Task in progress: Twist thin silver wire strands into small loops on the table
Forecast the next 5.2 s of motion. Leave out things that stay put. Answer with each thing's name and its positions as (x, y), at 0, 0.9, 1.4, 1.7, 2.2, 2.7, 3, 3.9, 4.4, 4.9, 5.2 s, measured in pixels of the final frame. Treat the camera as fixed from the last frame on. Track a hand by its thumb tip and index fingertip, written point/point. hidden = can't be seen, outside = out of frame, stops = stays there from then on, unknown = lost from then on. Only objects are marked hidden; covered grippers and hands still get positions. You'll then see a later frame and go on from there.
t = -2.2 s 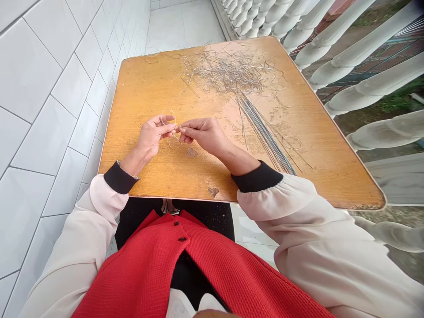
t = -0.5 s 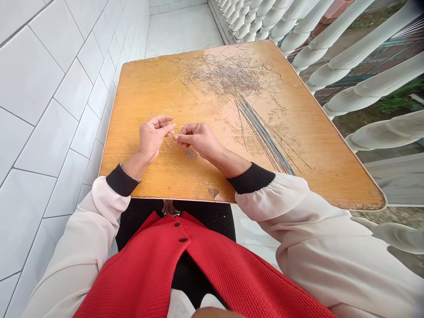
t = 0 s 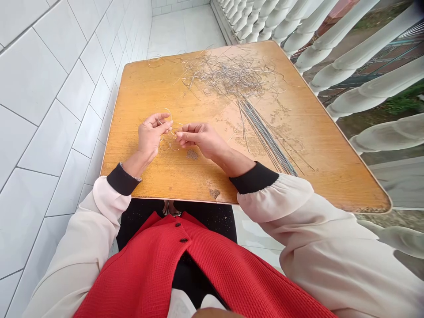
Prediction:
left hand: (172, 123)/(169, 117) (172, 123)/(170, 116) (171, 122)/(169, 115) (169, 120)/(167, 116) (173, 122)/(170, 117) (171, 112)/(171, 118) (174, 111)/(173, 124) (176, 119)/(170, 129) stops
right hand: (171, 134)/(178, 137) (177, 120)/(181, 133) (175, 124)/(180, 134) (169, 136)/(175, 140) (170, 137)/(178, 141) (172, 136)/(180, 141) (173, 135)/(180, 140) (171, 137)/(177, 140) (175, 129)/(178, 135) stops

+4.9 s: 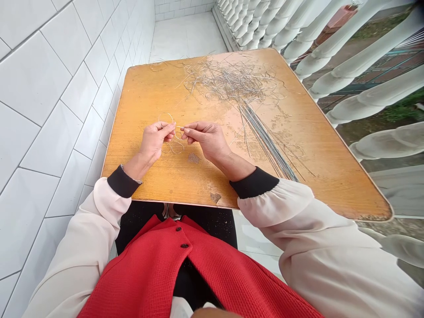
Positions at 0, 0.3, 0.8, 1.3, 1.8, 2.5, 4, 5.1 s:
thin silver wire strand bent into loops: (176, 137) (177, 137) (177, 134) (178, 136) (176, 134) (177, 137) (190, 135) (188, 136)
left hand: (176, 122)/(172, 131) (176, 123)/(172, 131) (175, 122)/(171, 130) (175, 123)/(171, 130) (174, 119)/(174, 130) (169, 107)/(167, 126) (177, 128)/(179, 128) (186, 149)/(189, 150)
right hand: (178, 130)/(183, 134) (180, 132)/(186, 138) (182, 132)/(186, 136) (183, 133)/(187, 138) (175, 138)/(178, 136) (184, 130)/(184, 126) (199, 125)/(196, 119) (194, 129)/(186, 125)

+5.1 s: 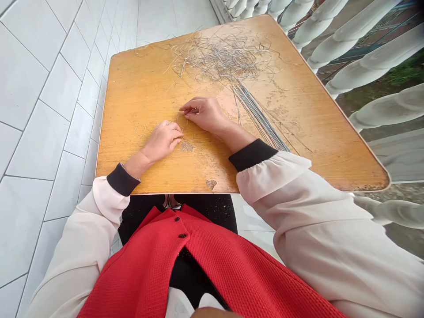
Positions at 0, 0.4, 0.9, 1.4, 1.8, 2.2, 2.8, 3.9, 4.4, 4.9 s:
left hand: (179, 138)/(183, 139) (172, 126)/(178, 117) (178, 134)/(187, 119) (176, 135)/(187, 116) (167, 130)/(180, 112) (169, 138)/(171, 118) (182, 147)/(182, 119) (178, 139)/(185, 122) (177, 129)/(181, 112) (164, 122)/(168, 120)
right hand: (186, 116)/(178, 114) (193, 114)/(187, 116) (182, 156)/(176, 142) (179, 161)/(173, 146) (179, 161)/(174, 148) (175, 163)/(173, 147) (183, 150)/(175, 112) (183, 144)/(177, 115) (191, 135)/(186, 105) (196, 121)/(192, 123)

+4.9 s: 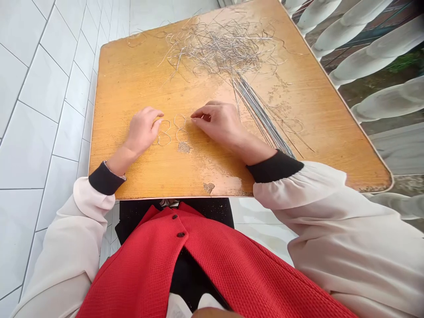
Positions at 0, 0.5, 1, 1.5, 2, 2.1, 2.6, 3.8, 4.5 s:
thin silver wire strand bent into loops: (182, 125) (181, 122) (174, 128) (168, 134) (171, 132) (171, 132) (173, 123) (177, 128) (174, 169)
left hand: (159, 120)/(163, 118) (177, 116)/(177, 118) (158, 130)/(160, 120) (151, 144)/(157, 133) (151, 143)/(157, 130) (152, 139)/(157, 133) (169, 119)/(167, 121) (164, 121)/(171, 118) (170, 139)/(172, 142)
right hand: (193, 119)/(189, 120) (186, 114)/(182, 117) (180, 126)/(175, 121) (174, 142)/(166, 140) (180, 132)/(169, 132) (186, 121)/(177, 122) (172, 117)/(176, 121) unknown

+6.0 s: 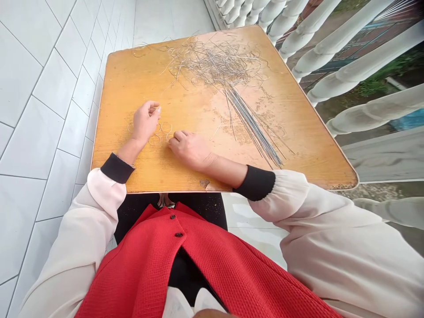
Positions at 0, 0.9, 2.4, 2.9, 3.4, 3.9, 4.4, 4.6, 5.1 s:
thin silver wire strand: hidden hidden hidden hidden (222, 7) (191, 64) (188, 98) (177, 116) (175, 108)
left hand: (157, 108)/(160, 106) (154, 118)/(156, 113) (153, 109)/(155, 101) (149, 110)/(151, 102) (147, 109)/(149, 101) (159, 92)/(164, 96) (170, 109)/(168, 118) (174, 117)/(173, 124) (169, 105)/(170, 113)
right hand: (172, 143)/(171, 146) (169, 145)/(165, 134) (204, 76)/(197, 81) (170, 88)/(172, 95) outside (198, 23)/(201, 46) (208, 77)/(194, 82) (180, 113)/(176, 122) (171, 115)/(179, 118)

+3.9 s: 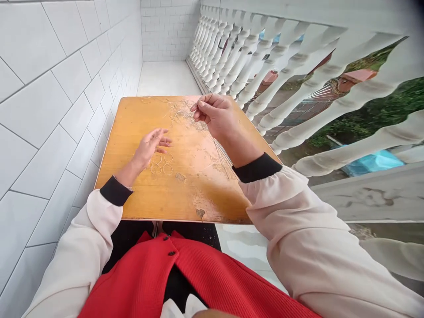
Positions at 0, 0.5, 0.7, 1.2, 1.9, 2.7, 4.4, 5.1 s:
thin silver wire strand: (189, 117) (186, 140) (176, 152) (175, 145) (175, 150) (177, 149) (183, 150) (181, 157)
left hand: (164, 132)/(167, 135) (171, 145)/(169, 152) (174, 151)/(173, 157) (171, 142)/(171, 148) (169, 144)/(169, 155) (173, 142)/(171, 154) (176, 156)/(177, 160) (175, 155)/(174, 156)
right hand: (195, 96)/(197, 108) (202, 129)/(191, 129) (179, 150)/(175, 155) (172, 151)/(178, 153) (177, 156)/(174, 152) (176, 153)/(181, 158) (190, 138)/(187, 147) (192, 140)/(187, 143)

